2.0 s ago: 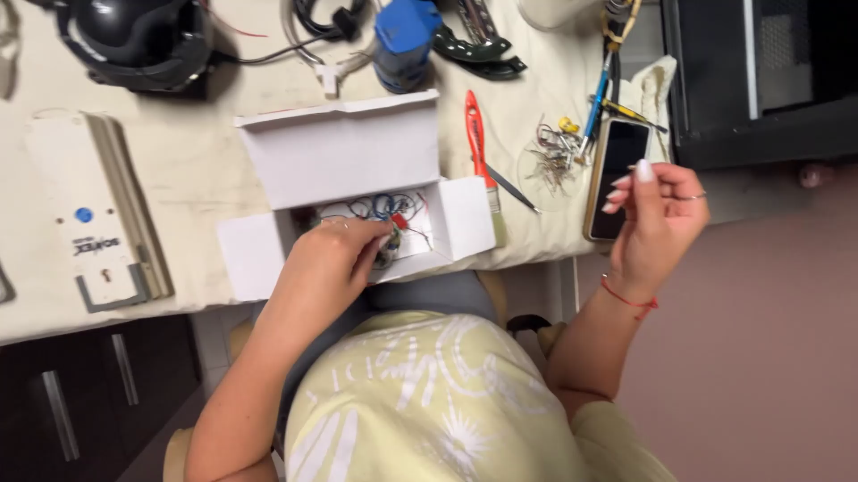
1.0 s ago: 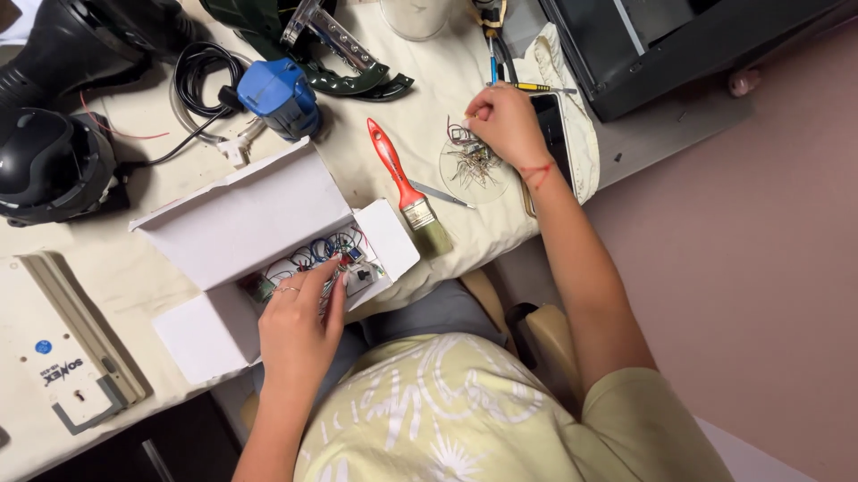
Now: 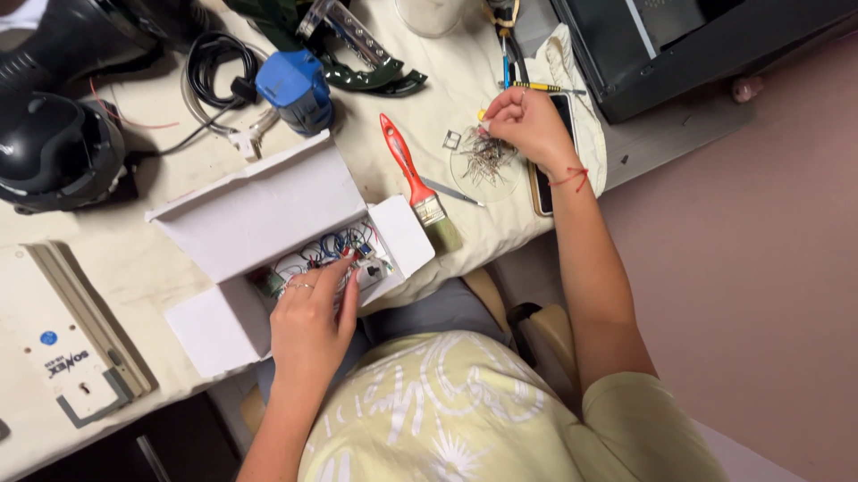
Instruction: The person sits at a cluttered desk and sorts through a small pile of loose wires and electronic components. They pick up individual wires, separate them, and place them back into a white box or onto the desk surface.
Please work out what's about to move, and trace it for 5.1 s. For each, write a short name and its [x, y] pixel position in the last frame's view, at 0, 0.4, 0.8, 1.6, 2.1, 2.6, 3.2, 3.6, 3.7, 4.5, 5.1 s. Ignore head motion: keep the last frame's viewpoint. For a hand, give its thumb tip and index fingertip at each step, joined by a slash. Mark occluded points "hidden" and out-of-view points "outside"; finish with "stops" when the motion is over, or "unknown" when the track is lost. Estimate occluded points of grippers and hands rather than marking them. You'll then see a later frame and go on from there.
thin red and black wire: hidden hidden hidden [490, 127] [493, 124] [498, 162] [500, 210] [494, 244] stops
left hand: [352, 275]/[349, 261] [349, 269]/[341, 257] [351, 266]/[343, 255] [396, 281]/[391, 283] [376, 289]/[363, 303] [456, 234]/[458, 215] [477, 247]/[483, 248] [481, 273]/[486, 283] [478, 271]/[485, 283] [472, 276]/[475, 291] [471, 272]/[474, 284]
right hand: [491, 124]/[489, 121] [483, 131]/[478, 122] [479, 136]/[484, 132] [490, 127]/[494, 124] [496, 126]/[504, 121] [504, 162]/[503, 157] [510, 208]/[507, 175] [504, 238]/[509, 220] [497, 244]/[505, 227] [496, 252]/[506, 239] [501, 246]/[521, 244]

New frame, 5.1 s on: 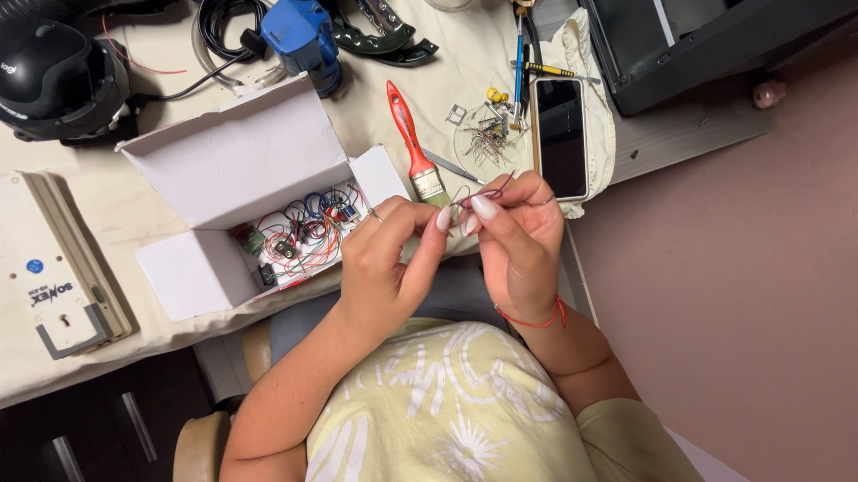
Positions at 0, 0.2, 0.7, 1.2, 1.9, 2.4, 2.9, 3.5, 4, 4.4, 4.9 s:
white cardboard box of wires: [272, 204] [272, 204] [272, 204] [272, 204] [272, 204] [272, 204] [272, 204] [274, 205] [169, 206] [159, 202] [150, 207]
thin red and black wire: [472, 197] [469, 196] [466, 198] [461, 201] [442, 215] [299, 233] hidden hidden hidden hidden hidden
left hand: [443, 215]/[447, 230] [444, 217]/[447, 230] [445, 218]/[444, 230] [436, 214]/[435, 229] [418, 205]/[420, 227] [287, 209]/[297, 221] [318, 280]/[322, 285] [304, 282]/[298, 280] [227, 259]/[215, 267] [221, 250]/[215, 257] [230, 238]/[225, 217]
right hand: [481, 199]/[503, 200] [479, 198]/[503, 203] [476, 202]/[499, 213] [467, 212]/[486, 209] [446, 230]/[463, 218] [400, 241]/[395, 229] [339, 283]/[329, 279] [489, 184]/[490, 177] [482, 102]/[471, 97] [452, 127]/[444, 116] [405, 180]/[422, 161]

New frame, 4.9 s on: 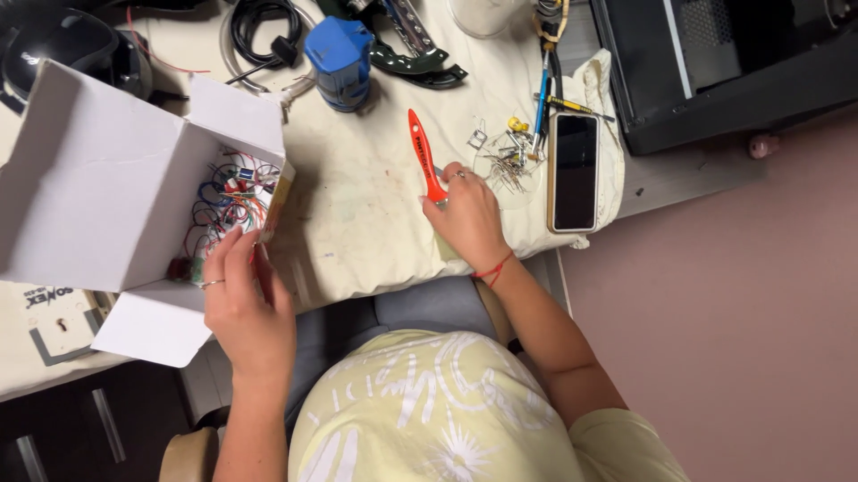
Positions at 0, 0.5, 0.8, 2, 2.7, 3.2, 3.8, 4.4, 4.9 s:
red-handled paintbrush: [433, 187] [543, 205] [552, 228] [544, 219] [436, 250] [437, 240] [453, 217] [444, 219] [444, 219]
black tweezers: [440, 173] [440, 173] [463, 181] [459, 118] stops
clear round dish of small components: [508, 163] [508, 163] [508, 163] [508, 163] [362, 227] [343, 225] stops
small resistor with thin leads: hidden hidden hidden hidden [412, 162] [412, 162] [412, 162] [408, 164] [444, 195]
left hand: [254, 255]/[253, 235] [420, 224]/[440, 203] [441, 184]/[448, 181] [411, 222]/[409, 206] [324, 266]/[319, 252] [369, 224]/[369, 210] [394, 171]/[388, 163] [399, 171]/[393, 168] [442, 196]/[435, 190]
right hand: [424, 202]/[443, 185] [533, 209]/[525, 200] [528, 222]/[524, 215] [514, 202]/[521, 195] [398, 255]/[405, 238] [430, 248]/[424, 222] [449, 226]/[448, 192] [484, 204]/[472, 159] [462, 194]/[454, 182]

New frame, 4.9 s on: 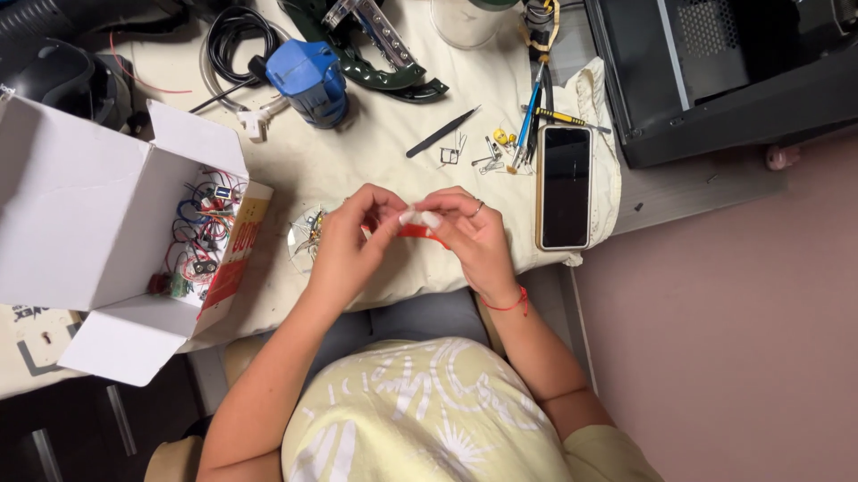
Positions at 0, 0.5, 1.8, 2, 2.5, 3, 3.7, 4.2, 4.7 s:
small resistor with thin leads: [413, 214] [381, 271] [344, 316] [339, 318] [336, 320] [330, 311] [316, 336] [362, 197] [334, 162]
left hand: [407, 216]/[401, 210] [369, 290]/[371, 282] [311, 347]/[316, 346] [298, 360]/[305, 350] [308, 345]/[311, 345] [269, 359]/[260, 353] [301, 362]/[307, 363] [287, 344]/[288, 346] [285, 312]/[290, 308]
right hand: [427, 215]/[421, 202] [384, 262]/[386, 257] [364, 304]/[372, 310] [364, 306]/[371, 310] [355, 314]/[362, 318] [344, 309]/[354, 310] [334, 321]/[338, 324] [371, 202]/[377, 201] [332, 149]/[354, 158]

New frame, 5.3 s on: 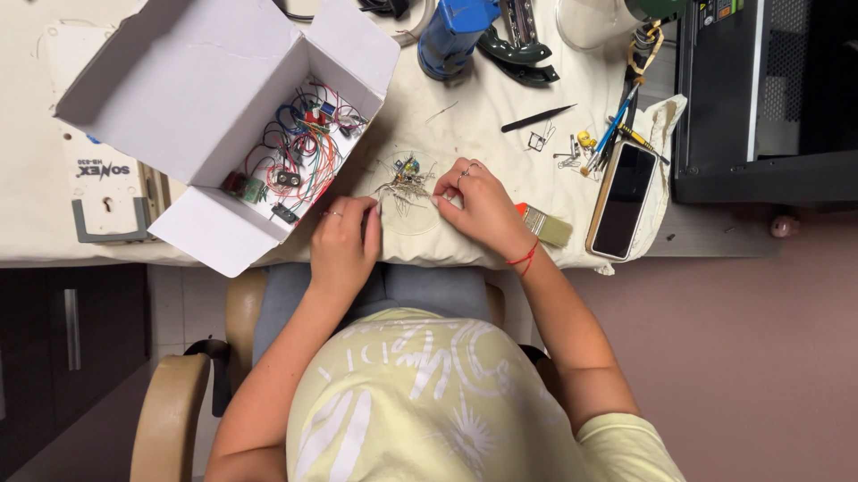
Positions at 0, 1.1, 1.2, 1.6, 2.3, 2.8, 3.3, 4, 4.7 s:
small resistor with thin leads: [429, 195] [439, 198] [437, 194] [432, 195] [446, 208] [449, 216] [445, 215] [450, 219] [445, 224]
left hand: [373, 211]/[373, 206] [424, 201]/[419, 176] [427, 190]/[427, 172] [427, 185]/[429, 173] [443, 209]/[435, 184] [445, 217]/[434, 194] [439, 213]/[430, 201] [445, 216]/[442, 213] [394, 199]/[399, 204]
right hand: [439, 199]/[438, 192] [453, 208]/[454, 200] [449, 204]/[450, 196] [435, 203]/[440, 186] [448, 209]/[451, 209] [450, 220]/[451, 221] [447, 220]/[449, 220] [451, 227]/[455, 225] [455, 228]/[458, 228]

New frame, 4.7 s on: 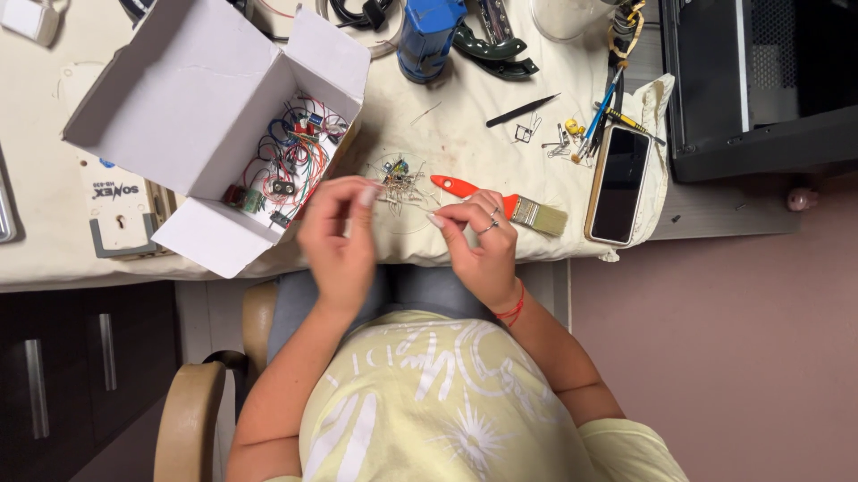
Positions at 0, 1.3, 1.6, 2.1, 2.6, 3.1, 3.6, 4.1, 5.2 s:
small resistor with thin leads: [422, 210] [443, 186] [445, 122] [434, 115] stops
small resistor with thin leads: hidden hidden hidden hidden [433, 201] [435, 202] [438, 198] [444, 227] [451, 243]
left hand: [368, 187]/[374, 192] [331, 193]/[330, 198] [325, 223]/[323, 224] [346, 253]/[343, 256] [389, 249]/[383, 249] [404, 242]/[402, 241] [399, 248]/[399, 247] [436, 232]/[441, 221] [437, 245]/[444, 246]
right hand: [433, 214]/[436, 213] [450, 190]/[449, 188] [449, 125]/[451, 126] [480, 132]/[462, 97] [443, 211]/[450, 200] [447, 211]/[452, 209] [446, 203]/[453, 203] [453, 223]/[456, 213] [463, 241]/[459, 238]

